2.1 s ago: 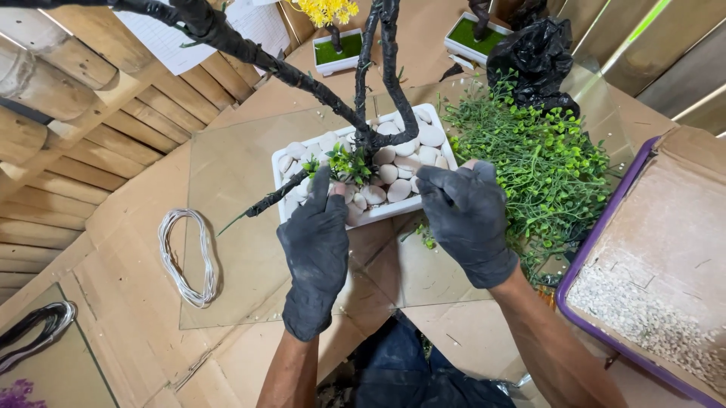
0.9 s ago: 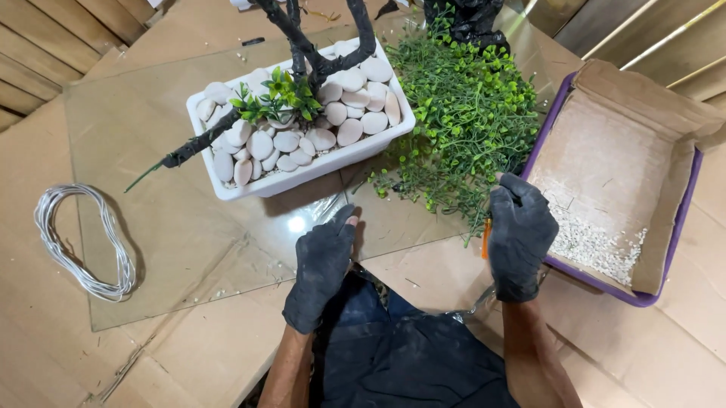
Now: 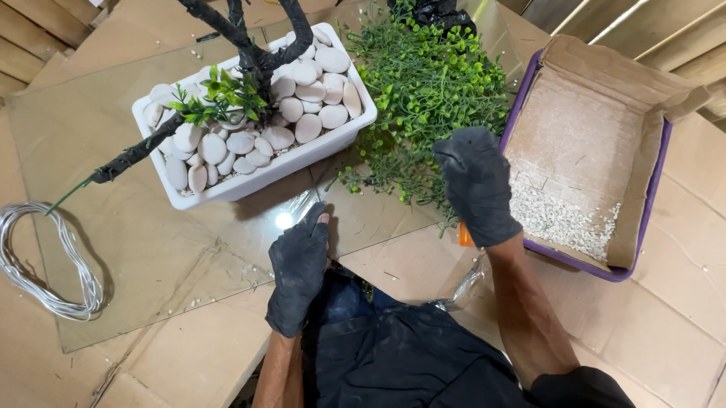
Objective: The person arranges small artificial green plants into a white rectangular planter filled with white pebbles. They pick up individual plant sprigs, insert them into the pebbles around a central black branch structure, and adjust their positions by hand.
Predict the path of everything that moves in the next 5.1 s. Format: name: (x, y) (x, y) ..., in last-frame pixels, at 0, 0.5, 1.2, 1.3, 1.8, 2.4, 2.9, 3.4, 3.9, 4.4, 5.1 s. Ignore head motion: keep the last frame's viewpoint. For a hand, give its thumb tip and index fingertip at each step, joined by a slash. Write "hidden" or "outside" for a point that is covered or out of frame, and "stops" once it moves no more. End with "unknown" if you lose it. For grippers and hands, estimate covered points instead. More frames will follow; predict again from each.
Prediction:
dark green leafy sprig: hidden (445, 236) (445, 236) (445, 236) (445, 236) (373, 247) (129, 310) (13, 378) (70, 326) (42, 313) (84, 253)
left hand: (328, 214)/(324, 207) (326, 207)/(325, 208) (349, 210)/(350, 220) (361, 215)/(359, 212) (437, 256)/(432, 225) (414, 229)/(414, 215) (298, 205)/(303, 193) (288, 224)/(296, 214) (308, 230)/(311, 214) (315, 215)/(300, 206) (308, 192)/(294, 183)
right hand: (441, 153)/(437, 145) (463, 194)/(458, 186) (491, 155)/(488, 155) (485, 154)/(481, 155) (456, 141)/(472, 112) (426, 207)/(435, 182) (375, 193)/(380, 154) (310, 204)/(305, 184) (328, 195)/(330, 187) (288, 201)/(286, 197) (266, 183)/(266, 174)

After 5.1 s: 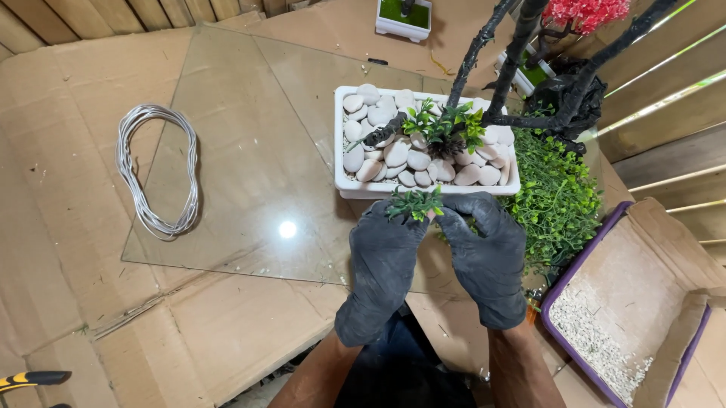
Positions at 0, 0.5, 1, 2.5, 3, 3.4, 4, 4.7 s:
dark green leafy sprig: (415, 205) (422, 187) (413, 131) (429, 116) (424, 115) (424, 114) (420, 116) (425, 121)
left hand: (427, 225)/(413, 211) (442, 198)/(426, 182) (410, 183)/(404, 173) (435, 166)/(425, 140) (427, 167)/(420, 143) (426, 168)/(420, 142) (425, 166)/(422, 141) (400, 172)/(402, 173)
right hand: (440, 205)/(445, 198) (446, 191)/(446, 190) (469, 197)/(472, 184) (486, 206)/(488, 198) (484, 207)/(486, 198) (485, 210)/(486, 200) (486, 211)/(487, 202) (453, 158)/(464, 147)

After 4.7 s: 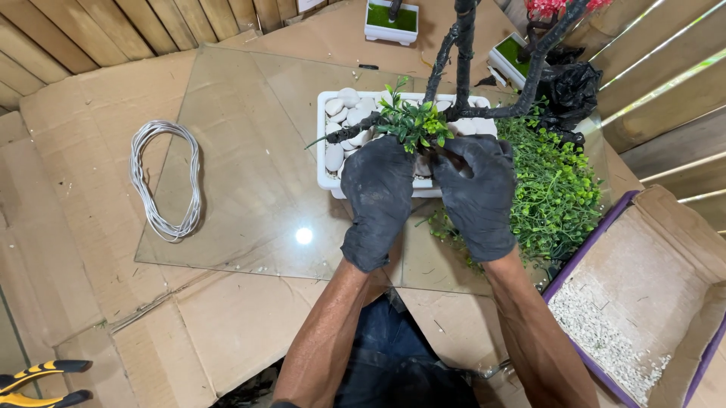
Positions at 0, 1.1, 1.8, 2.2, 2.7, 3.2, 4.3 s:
dark green leafy sprig: (407, 120) (408, 123) (413, 139) stops
thin sprig with small buds: hidden hidden hidden hidden hidden (589, 234) (639, 238)
left hand: (395, 172)/(398, 173) (381, 162)/(381, 167) (410, 219)/(412, 215) (400, 276)/(400, 256) (417, 246)/(406, 250) (417, 245)/(405, 249) (470, 268)/(461, 250)
right hand: (434, 154)/(443, 142) (441, 152)/(447, 139) (621, 223)/(618, 211) (586, 249)/(589, 240) (555, 249)/(558, 239) (560, 235)/(558, 226) (573, 221)/(579, 221)

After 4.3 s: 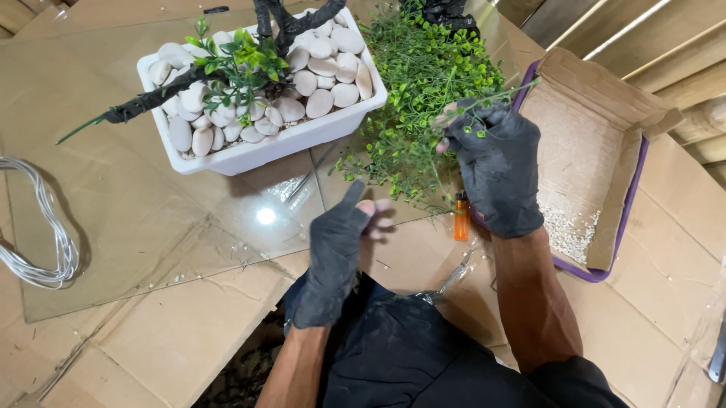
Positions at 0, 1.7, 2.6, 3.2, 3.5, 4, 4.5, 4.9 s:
thin sprig with small buds: (474, 116) (203, 218) stops
thin sprig with lime buds: hidden (385, 168) (377, 162) (372, 158) (354, 173) (271, 198) (222, 226) (222, 226)
bright green leafy sprig: hidden hidden hidden hidden hidden hidden (482, 124) (360, 187)
left hand: (369, 203)/(364, 185) (270, 258)/(265, 234) (221, 228)/(193, 229) (372, 202)/(358, 186) (340, 195)/(334, 192) (270, 221)/(257, 223) (209, 215)/(160, 215) (348, 184)/(353, 170)
right hand: (448, 116)/(455, 114) (418, 158)/(413, 160) (367, 158)/(385, 151) (360, 198)/(366, 188) (360, 210)/(360, 186) (387, 160)/(380, 149) (445, 123)/(455, 111) (371, 256)/(360, 225)

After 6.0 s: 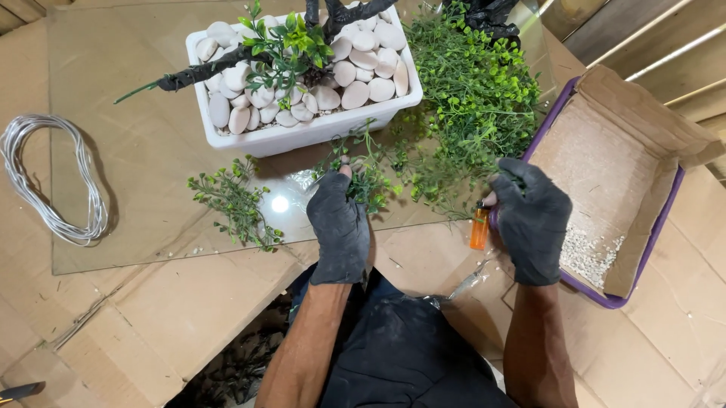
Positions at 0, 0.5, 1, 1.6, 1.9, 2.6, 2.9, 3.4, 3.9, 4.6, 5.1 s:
bright green leafy sprig: (370, 185) (397, 195) (395, 206) (392, 219) (388, 221) (337, 206) (327, 224) (307, 199) (336, 190) (457, 124) (477, 147)
wispy green stem: (471, 204) (486, 154) (289, 188) stops
long stem with small buds: hidden hidden hidden (393, 172) (390, 180) (442, 138) (315, 171) (262, 192) stops
small lime green leaf tuft: hidden hidden hidden hidden hidden hidden hidden hidden hidden (356, 174) (391, 181)
left hand: (367, 182)/(352, 166) (378, 177)/(367, 170) (365, 191)/(359, 188) (387, 199)/(379, 187) (378, 198)/(372, 185) (314, 203)/(300, 193) (282, 223)/(266, 218) (282, 205)/(249, 196) (353, 209)/(303, 177) (359, 197)/(325, 169) (394, 202)/(378, 174)
right hand: (488, 174)/(494, 158) (483, 168)/(491, 146) (287, 198)/(281, 169) (415, 168)/(415, 133) (392, 192)/(398, 157) (450, 135)/(457, 126) (342, 164)/(341, 149) (341, 173)/(333, 156) (362, 189)/(367, 175) (488, 142)/(490, 122) (496, 155)/(494, 143)

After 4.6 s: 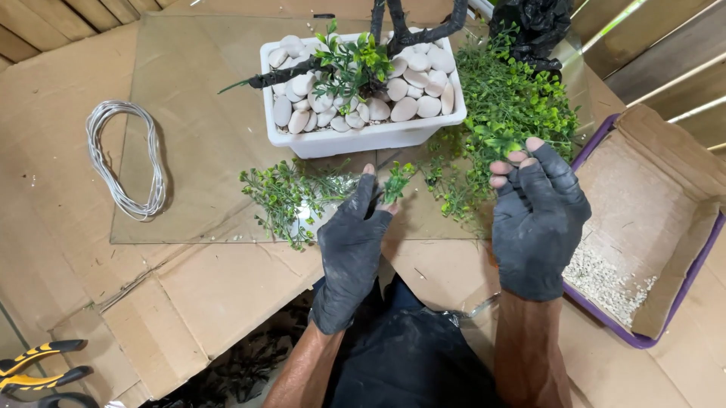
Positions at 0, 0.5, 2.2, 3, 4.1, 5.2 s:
coil of silver wire: (127, 160) (127, 160) (121, 158) (155, 107) (179, 106) (179, 106)
bright green leafy sprig: (499, 144) (514, 168) (443, 188) (457, 124) (461, 93) (431, 64)
small lime green leaf tuft: (397, 181) (425, 193) (418, 191) (418, 191) (418, 191) hidden
left hand: (397, 203)/(368, 174) (426, 214)/(413, 186) (162, 190)/(136, 184) (193, 128)/(175, 129) (397, 154)/(387, 144) (375, 58)/(373, 63)
right hand: (528, 163)/(531, 145) (532, 177)/(531, 166) (415, 211)/(426, 221) (421, 140)/(429, 148) (428, 101)/(435, 103) (409, 87)/(420, 70)

